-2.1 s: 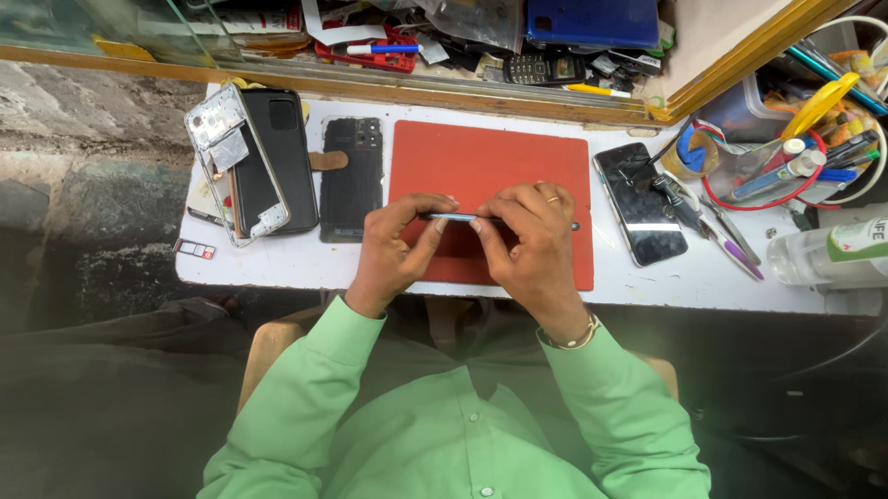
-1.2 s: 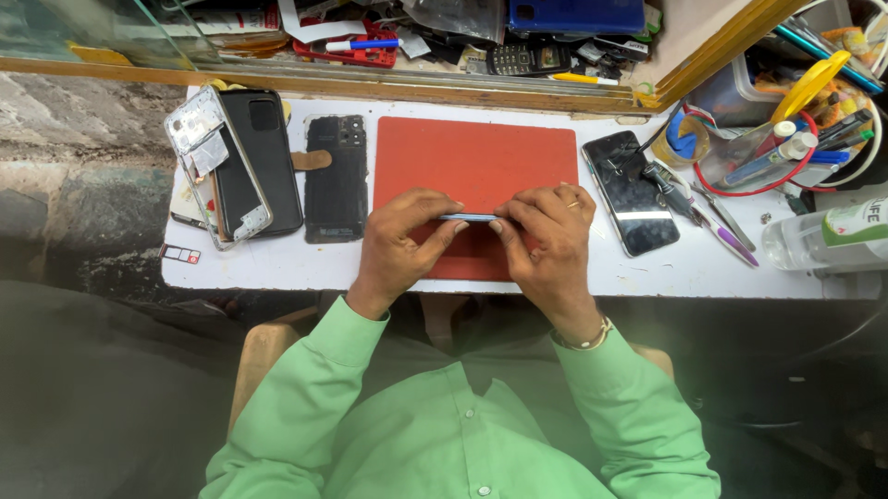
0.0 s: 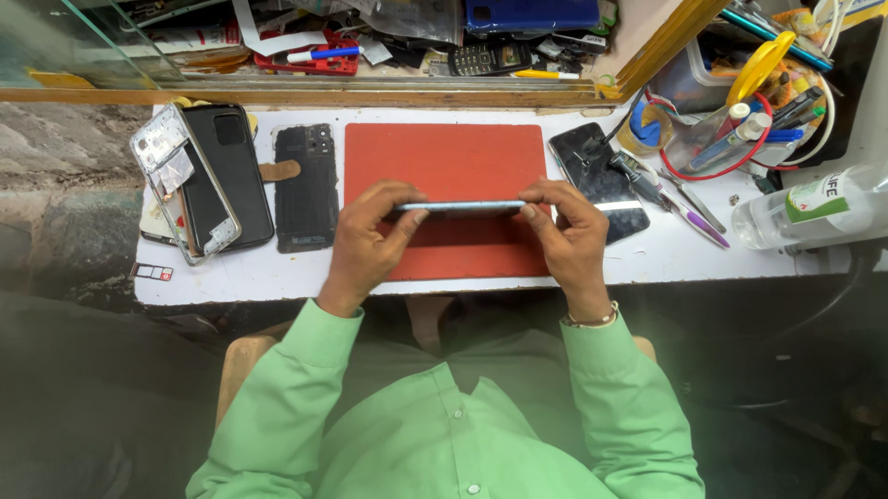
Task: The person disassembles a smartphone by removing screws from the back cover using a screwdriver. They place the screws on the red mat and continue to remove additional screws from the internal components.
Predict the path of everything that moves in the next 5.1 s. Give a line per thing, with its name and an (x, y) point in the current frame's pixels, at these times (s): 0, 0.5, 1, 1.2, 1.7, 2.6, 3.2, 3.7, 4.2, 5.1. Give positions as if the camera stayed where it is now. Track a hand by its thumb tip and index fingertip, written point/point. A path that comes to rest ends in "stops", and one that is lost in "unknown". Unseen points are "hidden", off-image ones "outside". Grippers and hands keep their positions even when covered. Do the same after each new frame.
opened smartphone with exposed internals: (462, 208) (441, 190) (453, 192) (454, 198) (454, 191) (447, 210) (447, 216) stops
left hand: (424, 213)/(421, 199) (394, 157)/(398, 161) (380, 169)/(398, 169) (390, 182)/(403, 185) (384, 186)/(396, 180) (410, 247)/(406, 209) (406, 256)/(399, 205) (413, 260)/(392, 213) (359, 267)/(356, 253) (406, 161)/(410, 153)
right hand: (526, 208)/(524, 196) (495, 238)/(492, 187) (509, 193)/(506, 180) (508, 193)/(502, 175) (515, 188)/(510, 167) (504, 248)/(506, 218) (508, 233)/(513, 226) (428, 180)/(438, 172) (544, 144)/(547, 135) (633, 189)/(638, 165)

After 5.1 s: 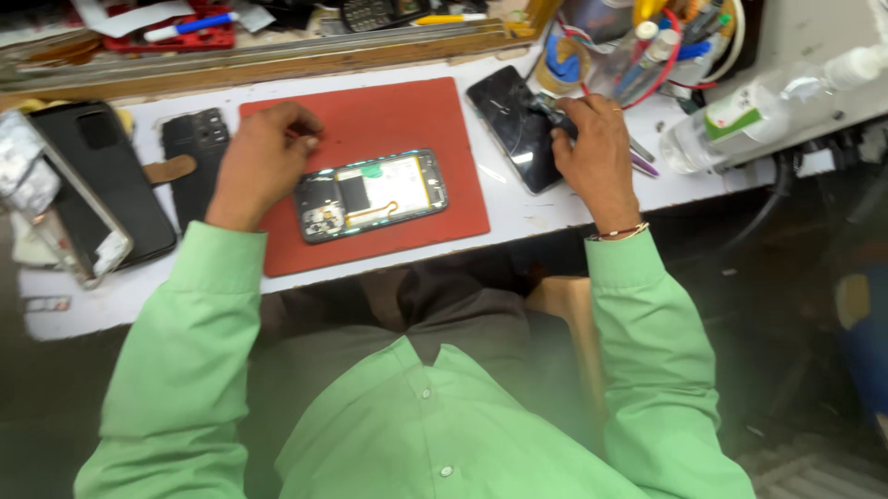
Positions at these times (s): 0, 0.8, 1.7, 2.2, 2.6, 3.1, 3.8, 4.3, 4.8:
grey precision screwdriver: (561, 122) (424, 104) (380, 129) (376, 88) (312, 96) (319, 93) (346, 86) (339, 82) (343, 79)
left hand: (315, 137)/(318, 127) (318, 141)/(314, 135) (333, 132)/(337, 131) (303, 109)/(310, 105) (310, 117)/(317, 113) (316, 124)/(318, 128) (309, 129)/(311, 122) (334, 125)/(325, 104) (314, 110)/(315, 108)
right hand: (559, 131)/(560, 105) (437, 99)/(450, 63) (401, 120)/(401, 111) (398, 110)/(378, 85) (309, 114)/(315, 115) (309, 112)/(316, 120) (347, 111)/(340, 108) (329, 95)/(338, 112) (333, 100)/(334, 113)

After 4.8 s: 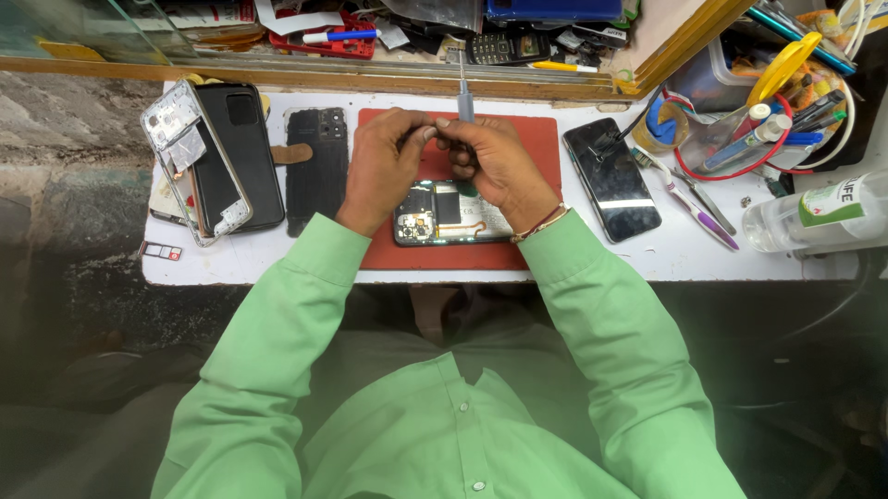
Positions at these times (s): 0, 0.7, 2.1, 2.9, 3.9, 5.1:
grey precision screwdriver: (465, 104) (459, 105) (449, 116) (452, 126) (530, 132) (534, 210)
small silver phone speaker part: (436, 130) hidden (428, 141) (442, 148) (467, 150) (467, 150)
left hand: (432, 126)/(432, 124) (428, 132)/(426, 129) (425, 131)/(429, 127) (397, 137)/(394, 139) (427, 161)/(416, 156) (459, 190)/(436, 158)
right hand: (447, 120)/(443, 132) (436, 121)/(430, 130) (435, 133)/(434, 139) (436, 141)/(447, 147) (518, 150)/(519, 149) (536, 220)/(542, 200)

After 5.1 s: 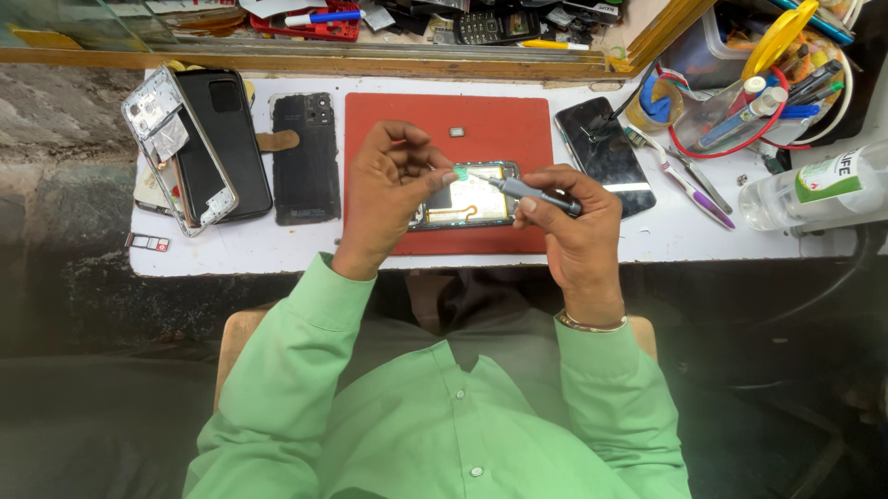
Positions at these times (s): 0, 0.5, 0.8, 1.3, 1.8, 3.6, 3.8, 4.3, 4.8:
grey precision screwdriver: (524, 191) (519, 195) (517, 194) (517, 190) (516, 189) hidden hidden (584, 169) (413, 264)
left hand: (448, 173)/(424, 140) (455, 186)/(435, 149) (457, 187)/(437, 154) (458, 189)/(439, 162) (460, 188)/(448, 173) (480, 187)/(482, 185) (485, 178)/(489, 178) (480, 178)/(471, 167) (353, 210)/(345, 202)

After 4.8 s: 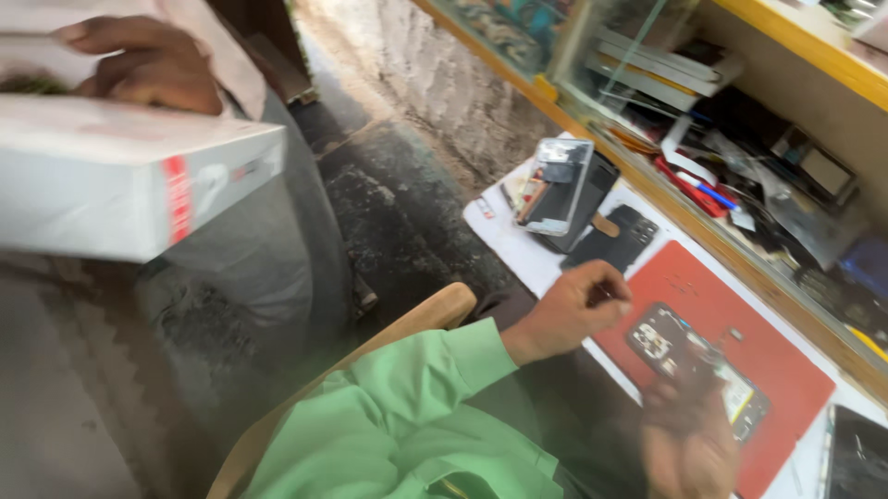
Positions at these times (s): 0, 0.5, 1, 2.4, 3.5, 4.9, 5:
grey precision screwdriver: (663, 384) (342, 208) (461, 211) hidden hidden (692, 436) (701, 440)
white Beats Pro earbuds box: (125, 180) (156, 154) (367, 220) (489, 218) (364, 197) hidden hidden
left hand: (626, 308)/(624, 299) (480, 232)/(480, 228) (462, 231)/(459, 226) (422, 210)/(409, 198) (324, 223)/(364, 309) (645, 368)/(639, 344) (664, 377)/(657, 355)
right hand: (728, 384)/(704, 351) (359, 145)/(316, 170) (394, 220)/(390, 188) (569, 223)/(496, 178) (438, 193)/(386, 176) (677, 440)/(700, 428) (686, 446)/(710, 435)

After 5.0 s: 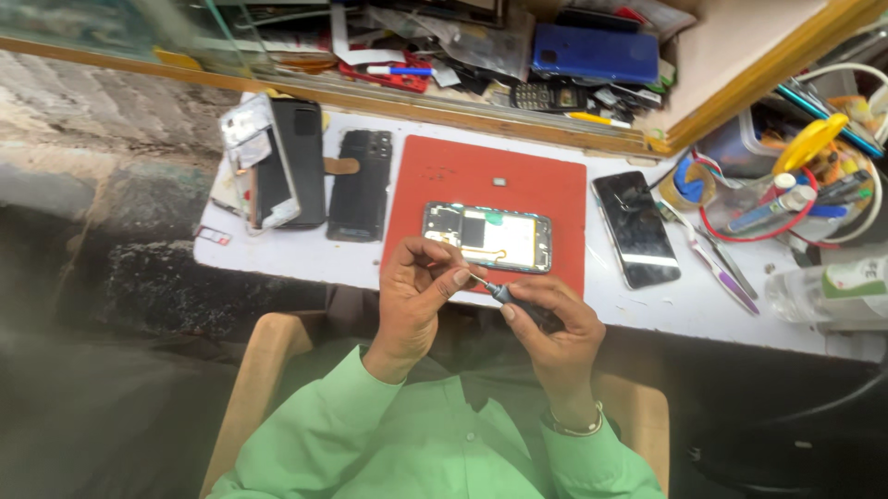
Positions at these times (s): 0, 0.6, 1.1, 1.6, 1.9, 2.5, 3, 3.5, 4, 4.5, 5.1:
grey precision screwdriver: (512, 298) (540, 264) (546, 253) (600, 255) (605, 277) (601, 286) (600, 285) (577, 264) (571, 260) (567, 279) (567, 287)
left hand: (455, 274)/(439, 260) (478, 247)/(463, 231) (484, 237)/(471, 215) (436, 236)/(426, 214) (454, 256)/(450, 232) (521, 279)/(524, 265) (519, 279)/(520, 268) (504, 275)/(505, 257) (436, 266)/(437, 209) (520, 253)/(513, 250) (530, 262)/(525, 245)
right hand: (506, 310)/(514, 291) (551, 267)/(556, 249) (552, 263)/(572, 243) (601, 260)/(627, 239) (606, 279)/(628, 262) (602, 289)/(623, 272) (600, 289)/(620, 271) (576, 266)/(582, 261) (562, 258)/(568, 250) (572, 292)/(568, 283) (576, 305)/(570, 293)

